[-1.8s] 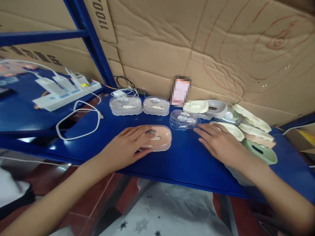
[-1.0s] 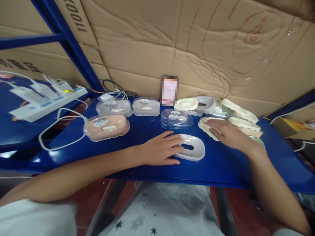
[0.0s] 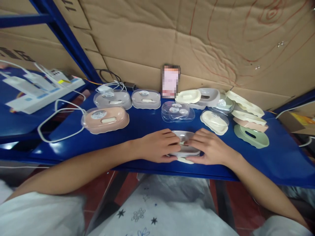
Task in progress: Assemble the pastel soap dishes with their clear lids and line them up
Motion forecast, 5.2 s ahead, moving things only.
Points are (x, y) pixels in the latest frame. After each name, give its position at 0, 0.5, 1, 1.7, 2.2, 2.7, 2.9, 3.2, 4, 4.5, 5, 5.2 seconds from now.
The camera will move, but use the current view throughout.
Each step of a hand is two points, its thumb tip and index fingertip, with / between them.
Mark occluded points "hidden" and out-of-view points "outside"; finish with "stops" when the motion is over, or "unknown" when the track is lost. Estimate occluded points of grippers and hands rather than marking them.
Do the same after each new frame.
gray soap dish: (183, 144) (177, 138) (172, 141) (172, 140) (172, 139) (173, 137) (173, 137) (173, 137) (169, 136) (145, 121) (142, 117) (142, 117)
cream drip tray: (185, 159) (176, 150) hidden hidden hidden hidden hidden hidden hidden hidden hidden hidden
clear lid: (176, 112) (176, 112) (175, 112) (177, 130) (173, 132) (173, 131) (173, 131) (172, 131) (167, 131) (143, 118) (142, 112) (142, 112)
clear lid: hidden hidden hidden (168, 113) (168, 113) (168, 113) (168, 113) (168, 113) (168, 113) (168, 113) (178, 125) (181, 127)
left hand: (177, 158)/(175, 152) (173, 152)/(173, 144) (169, 115)/(173, 102) (174, 141)/(177, 134) (171, 149)/(185, 133) (178, 147)/(185, 130) (177, 147)/(182, 125) (176, 148)/(181, 127) (165, 143)/(173, 130) (141, 129)/(155, 120) (171, 134)/(181, 127) (172, 136)/(181, 131)
right hand: (186, 159)/(184, 145) (181, 154)/(175, 142) (182, 156)/(175, 140) (185, 143)/(184, 122) (184, 145)/(176, 129) (184, 143)/(176, 128) (184, 142)/(177, 128) (184, 142)/(177, 128) (185, 139)/(178, 125) (187, 130)/(183, 117) (209, 125)/(208, 116) (211, 123)/(209, 114)

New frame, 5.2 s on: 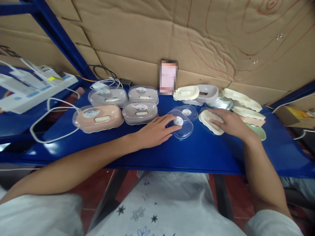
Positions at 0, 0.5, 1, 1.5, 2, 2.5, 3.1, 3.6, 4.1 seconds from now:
clear lid: (180, 124) (178, 132) (173, 118) (162, 108) (173, 112) (171, 112) (171, 112) (182, 112) (174, 137)
cream drip tray: (212, 122) (208, 122) (186, 133) (180, 137) (180, 137) (180, 137) hidden hidden hidden
green soap dish: (258, 133) (258, 133) (258, 133) (258, 133) (232, 132) (175, 133) (176, 139) (175, 141) (173, 143)
left hand: (170, 133)/(180, 128) (174, 141)/(178, 133) (174, 131)/(174, 121) (165, 117)/(164, 111) (168, 126)/(173, 118) (169, 127)/(176, 123) (166, 151)/(178, 141) (168, 150)/(177, 140) (169, 150)/(184, 127)
right hand: (210, 119)/(208, 110) (206, 131)/(207, 131) (192, 145)/(185, 143) (226, 114)/(225, 115) (231, 140)/(228, 133) (186, 148)/(177, 143) (189, 125)/(180, 116) (189, 125)/(186, 114) (179, 156)/(173, 133)

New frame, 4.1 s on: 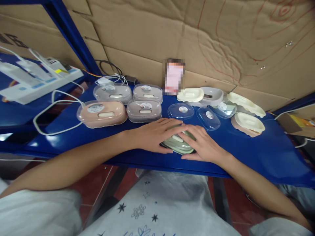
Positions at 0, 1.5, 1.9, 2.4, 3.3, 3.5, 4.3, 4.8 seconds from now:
clear lid: (178, 138) (178, 136) (170, 142) (130, 143) (96, 132) stops
clear lid: (181, 111) (181, 111) (181, 111) (181, 111) (182, 112) (183, 122) (177, 121) (179, 115)
clear lid: (208, 118) (208, 118) (208, 118) (213, 118) (209, 128) stops
green soap dish: (178, 144) (177, 141) (170, 147) (131, 147) (96, 137) stops
cream drip tray: (250, 122) (250, 122) (250, 122) (250, 122) (250, 122) (250, 122) (222, 131) (199, 139)
left hand: (171, 150)/(189, 128) (177, 154)/(187, 130) (169, 159)/(178, 137) (129, 156)/(132, 139) (187, 131)/(189, 118) (183, 133)/(186, 124) (178, 129)/(181, 121) (174, 123)/(182, 116)
right hand: (181, 157)/(177, 134) (181, 154)/(175, 139) (176, 162)/(166, 148) (192, 132)/(190, 117) (209, 135)/(209, 124) (225, 118)/(225, 115) unknown

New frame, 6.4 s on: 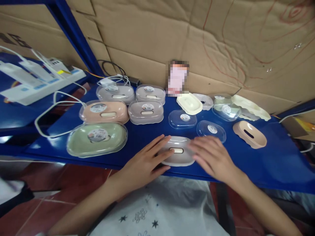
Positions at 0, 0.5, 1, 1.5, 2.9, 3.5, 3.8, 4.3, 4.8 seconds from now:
clear lid: (183, 119) (183, 119) (183, 119) (183, 119) (183, 119) (183, 119) (183, 119) (183, 119) (189, 117)
clear lid: (211, 131) (211, 131) (211, 131) (211, 131) (179, 156) (172, 153) (161, 146) (146, 130) (146, 129)
gray soap dish: (177, 151) (176, 152) (176, 152) (176, 153) (177, 162) (171, 158) (162, 151) (146, 135) (146, 135)
cream drip tray: (190, 103) (189, 106) (175, 149) (193, 138) (180, 132) (180, 132) (187, 133) (195, 144) (188, 153)
left hand: (166, 166)/(174, 152) (165, 165)/(168, 136) (164, 164)/(170, 144) (165, 166)/(171, 146) (165, 173)/(174, 149) (159, 165)/(167, 148) (160, 162)/(164, 161) (157, 150)/(165, 145) (179, 163)/(177, 161)
right hand: (192, 154)/(186, 145) (196, 123)/(192, 120) (189, 166)/(181, 158) (203, 154)/(199, 149) (186, 176)/(186, 165) (194, 170)/(187, 149) (195, 151)/(191, 140) (205, 157)/(201, 151) (191, 129)/(191, 118)

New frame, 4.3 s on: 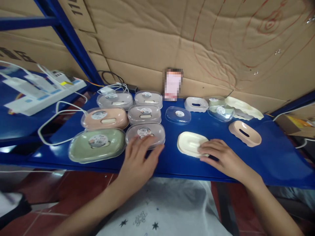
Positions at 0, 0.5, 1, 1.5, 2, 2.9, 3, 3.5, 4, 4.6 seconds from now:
clear lid: (178, 115) (186, 119) (211, 137) (211, 137) (211, 137) (211, 137) (211, 137) (211, 137) (200, 146) (192, 153)
cream drip tray: (193, 144) (186, 154) (186, 154) (187, 154) (188, 165) hidden hidden hidden hidden hidden
pink soap dish: (245, 133) (245, 133) (245, 133) (240, 149) (191, 152) (188, 152) (188, 152) (189, 152) (191, 155) (189, 156)
left hand: (156, 152)/(163, 146) (178, 164)/(176, 162) (178, 165)/(177, 164) (178, 166)/(181, 162) (179, 165)/(186, 154) (179, 165)/(184, 157) (179, 165)/(184, 157) (178, 166)/(184, 158) (178, 166)/(184, 147) (178, 166)/(184, 145)
right hand: (203, 157)/(199, 151) (188, 130)/(188, 120) (229, 146)/(228, 133) (243, 166)/(243, 159) (198, 168)/(190, 160) (193, 168)/(189, 160) (193, 168)/(188, 160) (197, 169)/(192, 158) (210, 160)/(208, 146) (199, 169)/(196, 157)

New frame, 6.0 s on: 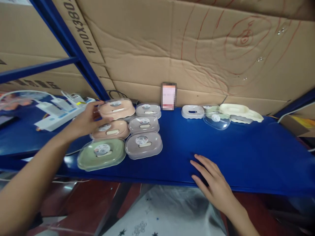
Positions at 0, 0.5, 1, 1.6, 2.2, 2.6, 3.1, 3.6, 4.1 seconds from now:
pale lilac soap dish: (192, 111) (192, 111) (192, 111) (188, 115) (190, 139) (189, 138) (194, 140) (196, 147) (195, 150)
clear lid: (217, 121) (215, 119) (208, 126) (212, 130) stops
cream drip tray: (233, 109) (233, 109) (233, 109) (233, 109) (229, 110) (218, 122) (199, 154) (197, 158) hidden
left hand: (113, 116)/(106, 104) (166, 161)/(175, 151) (194, 177)/(204, 168) (193, 164)/(200, 157) (194, 163)/(188, 149) (189, 149)/(185, 146) (188, 151)/(190, 149) (188, 158)/(189, 152) (188, 158)/(186, 156)
right hand: (194, 178)/(190, 163) (214, 130)/(216, 119) (201, 128)/(197, 122) (187, 125)/(182, 122) (227, 114)/(222, 107) (218, 125)/(216, 119) (212, 155)/(209, 143) (201, 163)/(197, 150) (212, 146)/(213, 132)

